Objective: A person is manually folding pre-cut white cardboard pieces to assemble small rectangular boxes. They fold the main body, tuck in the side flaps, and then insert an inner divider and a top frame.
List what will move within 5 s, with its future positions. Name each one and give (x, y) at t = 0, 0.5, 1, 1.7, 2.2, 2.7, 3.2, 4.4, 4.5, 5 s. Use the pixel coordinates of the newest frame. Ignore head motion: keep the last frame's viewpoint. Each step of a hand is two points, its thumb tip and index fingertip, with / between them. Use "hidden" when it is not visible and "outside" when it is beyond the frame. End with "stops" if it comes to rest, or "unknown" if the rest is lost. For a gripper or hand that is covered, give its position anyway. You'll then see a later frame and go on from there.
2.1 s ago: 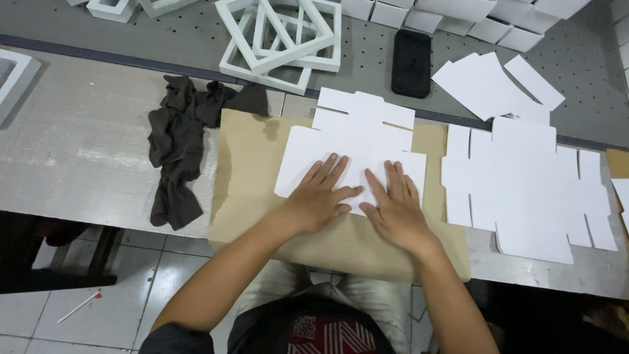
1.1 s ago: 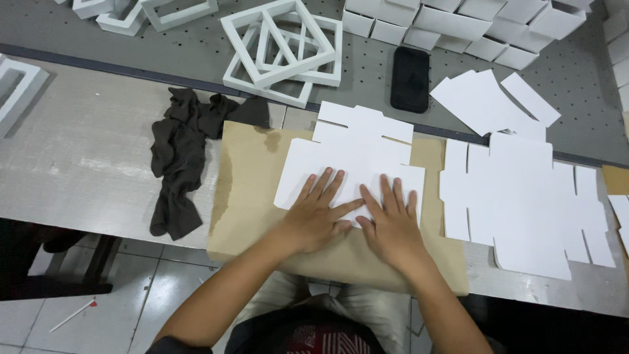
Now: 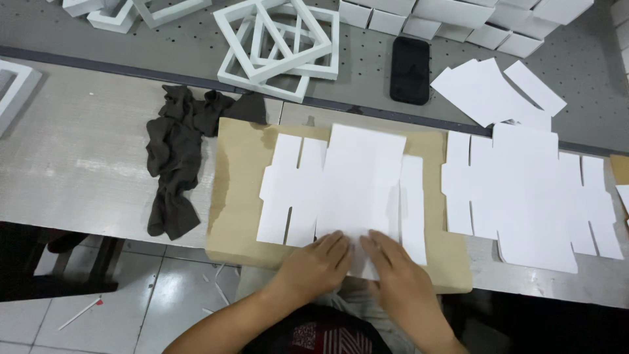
white die-cut cardboard box blank: (359, 202) (351, 195) (351, 190) (352, 190) (352, 189) (353, 187) (353, 187) (379, 190) (378, 185) (358, 174)
left hand: (345, 258)/(351, 250) (330, 258)/(350, 241) (329, 237)/(352, 199) (322, 232)/(331, 224) (323, 216)/(344, 196) (328, 208)/(343, 197) (345, 230)/(353, 193) (269, 234)/(296, 204) (303, 254)/(321, 243) (339, 268)/(349, 251)
right hand: (371, 286)/(366, 246) (403, 272)/(380, 248) (378, 233)/(390, 210) (374, 234)/(372, 219) (386, 215)/(378, 206) (378, 207)/(372, 200) (354, 231)/(360, 196) (422, 204)/(410, 212) (436, 197)/(422, 207) (372, 279)/(362, 251)

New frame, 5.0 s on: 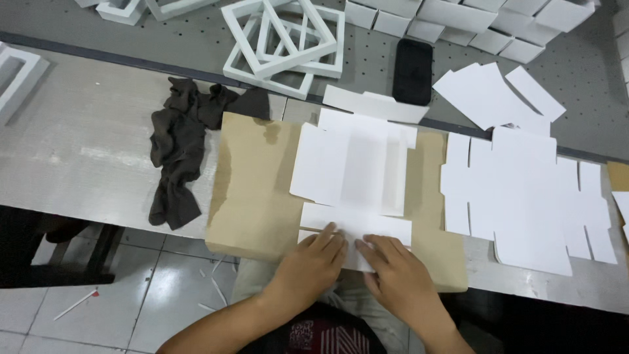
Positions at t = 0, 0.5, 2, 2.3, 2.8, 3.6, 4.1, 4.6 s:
left hand: (337, 263)/(347, 246) (336, 231)/(353, 217) (353, 213)/(362, 197) (352, 212)/(362, 196) (360, 209)/(369, 190) (363, 211)/(373, 192) (359, 226)/(357, 228) (369, 245)/(365, 245)
right hand: (369, 275)/(360, 247) (369, 228)/(378, 217) (387, 219)/(380, 213) (374, 211)/(380, 207) (369, 201)/(369, 175) (368, 205)/(378, 171) (391, 233)/(386, 230) (391, 241)/(446, 212)

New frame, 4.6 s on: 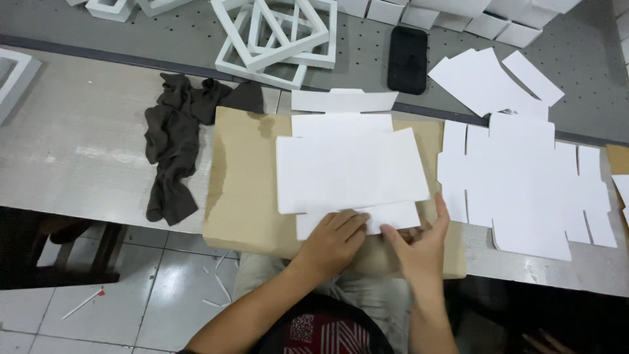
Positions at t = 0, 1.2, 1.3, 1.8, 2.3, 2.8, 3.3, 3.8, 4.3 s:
white die-cut cardboard box blank: (348, 170) (343, 171) (344, 171) (344, 172) (340, 173) (335, 199) stops
left hand: (366, 236)/(363, 236) (345, 239)/(349, 228) (346, 239)/(349, 228) (338, 242)/(348, 229) (334, 249)/(334, 234) (363, 245)/(372, 222) (363, 240)/(374, 219) (361, 239)/(373, 219) (363, 240)/(367, 213)
right hand: (389, 231)/(443, 201) (377, 251)/(361, 233) (380, 251)/(361, 233) (379, 244)/(363, 230) (372, 242)/(372, 222) (407, 217)/(422, 190) (397, 258)/(381, 240) (391, 240)/(385, 240) (385, 226)/(393, 222)

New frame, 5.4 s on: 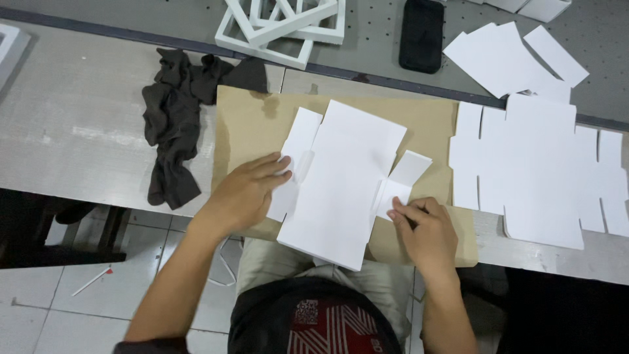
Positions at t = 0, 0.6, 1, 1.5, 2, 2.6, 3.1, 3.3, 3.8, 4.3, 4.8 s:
left hand: (266, 194)/(290, 183) (289, 248)/(295, 197) (285, 216)/(293, 207) (286, 191)/(278, 154) (293, 191)/(289, 186) (266, 150)/(265, 136) (290, 166)/(285, 154) (288, 169)/(283, 156) (287, 172)/(281, 163) (293, 172)/(284, 163) (285, 172)/(289, 170)
right hand: (391, 217)/(395, 217) (415, 212)/(416, 222) (409, 215)/(414, 222) (407, 215)/(413, 221) (405, 215)/(410, 220) (402, 218)/(406, 220) (403, 218)/(407, 220) (402, 219)/(406, 218) (401, 221)/(406, 219) (351, 220)/(345, 181) (333, 205)/(351, 161)

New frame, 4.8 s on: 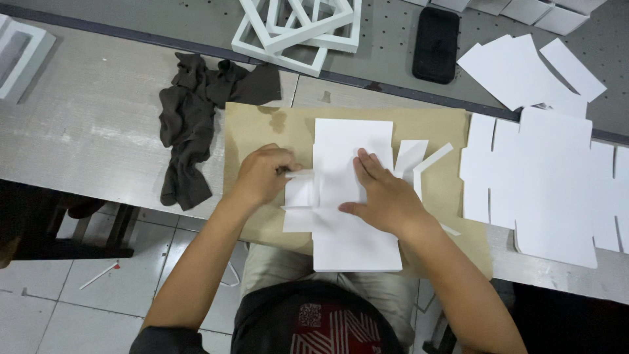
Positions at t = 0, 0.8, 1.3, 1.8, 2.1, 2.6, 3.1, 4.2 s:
white die-cut cardboard box blank: (355, 193) (355, 192) (354, 196) (349, 196) (355, 196) (358, 204) stops
left hand: (293, 177)/(296, 175) (283, 203)/(301, 194) (289, 196)/(295, 169) (250, 184)/(282, 148) (302, 158)/(299, 133) (340, 177)/(340, 165) (342, 174)/(334, 173) (336, 178)/(327, 169)
right hand: (339, 212)/(359, 168) (343, 220)/(355, 175) (436, 181)/(436, 167) (407, 202)/(424, 158) (417, 177)/(417, 164) (393, 183)/(393, 181) stops

